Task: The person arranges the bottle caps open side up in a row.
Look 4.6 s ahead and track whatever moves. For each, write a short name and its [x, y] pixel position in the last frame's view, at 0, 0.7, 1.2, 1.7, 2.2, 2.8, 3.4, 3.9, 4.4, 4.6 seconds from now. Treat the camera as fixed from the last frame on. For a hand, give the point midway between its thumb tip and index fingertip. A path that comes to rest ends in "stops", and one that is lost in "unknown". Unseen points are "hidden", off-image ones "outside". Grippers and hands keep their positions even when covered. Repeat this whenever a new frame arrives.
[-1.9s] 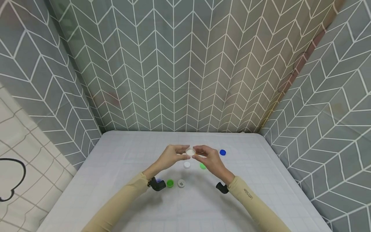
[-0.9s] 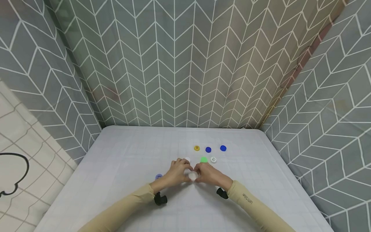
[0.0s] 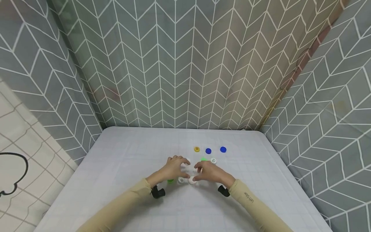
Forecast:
plain white bottle cap: [188, 160] [188, 160] [188, 160] [187, 160] [189, 158] [190, 155] [191, 156] stops
left hand: [189, 173] [184, 161] [183, 163] [184, 163] [185, 161] [187, 158] [188, 158] [191, 156] stops
right hand: [193, 175] [189, 162] [188, 163] [187, 164] [189, 161] [190, 159] [192, 157] stops

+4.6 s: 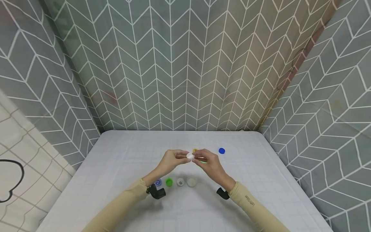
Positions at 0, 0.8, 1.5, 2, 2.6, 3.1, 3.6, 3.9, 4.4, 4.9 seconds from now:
plain white bottle cap: [191, 156] [198, 163] [202, 180] stops
left hand: [189, 158] [197, 167] [201, 184] [199, 184] [191, 157] [191, 153] [192, 154] [193, 155] [193, 151] [196, 149]
right hand: [191, 159] [197, 168] [203, 184] [202, 184] [198, 155] [197, 153] [196, 154] [195, 154] [195, 151] [197, 148]

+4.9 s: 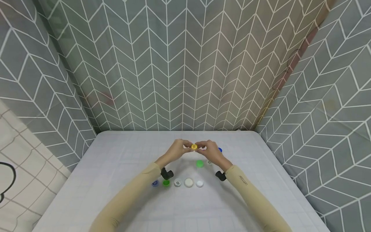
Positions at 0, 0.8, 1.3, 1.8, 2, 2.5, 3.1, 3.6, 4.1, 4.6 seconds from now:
yellow bottle cap: [194, 147] [195, 157] [195, 153] [195, 150] [195, 151] [198, 153] [198, 158] [208, 168] [210, 178] [209, 181]
left hand: [193, 149] [194, 160] [193, 155] [193, 153] [194, 154] [195, 155] [198, 159] [208, 171] [210, 182] [209, 185]
right hand: [194, 148] [195, 159] [194, 155] [195, 153] [196, 153] [196, 155] [197, 160] [208, 171] [212, 181] [212, 182]

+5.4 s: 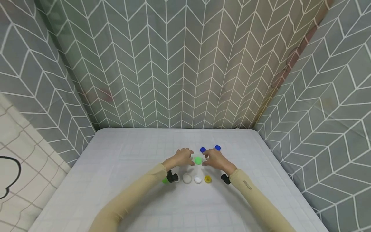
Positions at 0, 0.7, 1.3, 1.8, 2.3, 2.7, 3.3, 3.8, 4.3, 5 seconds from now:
light green bottle cap: [198, 160] [196, 160] [197, 156] [199, 150] [196, 154] [195, 153] [194, 151] [195, 154] [203, 155] [217, 167]
left hand: [193, 161] [194, 163] [195, 159] [197, 153] [194, 157] [195, 154] [193, 153] [194, 156] [203, 158] [217, 172]
right hand: [202, 161] [197, 163] [198, 159] [198, 153] [195, 155] [195, 155] [194, 153] [195, 155] [203, 158] [219, 171]

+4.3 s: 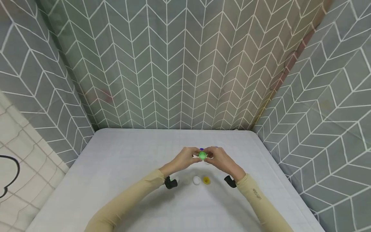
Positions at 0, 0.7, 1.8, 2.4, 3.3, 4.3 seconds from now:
light green bottle cap: [202, 155] [216, 168] [216, 179] stops
left hand: [202, 158] [215, 173] [215, 183] [205, 158] [199, 152] [200, 153]
right hand: [202, 158] [218, 172] [217, 183] [212, 158] [205, 152] [202, 152]

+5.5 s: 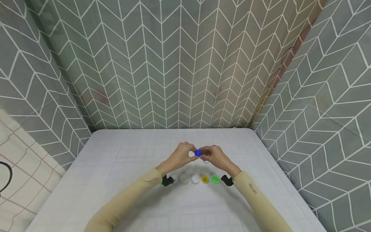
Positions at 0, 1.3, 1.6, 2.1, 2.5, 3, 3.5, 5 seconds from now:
dark blue bottle cap: [198, 153] [197, 145] [198, 150] [210, 155] [222, 164] [226, 175] [224, 177] [224, 178]
left hand: [197, 157] [197, 147] [199, 149] [211, 154] [223, 163] [227, 175] [224, 178] [202, 161]
right hand: [198, 155] [198, 147] [199, 151] [210, 157] [223, 167] [230, 179] [229, 180] [207, 162]

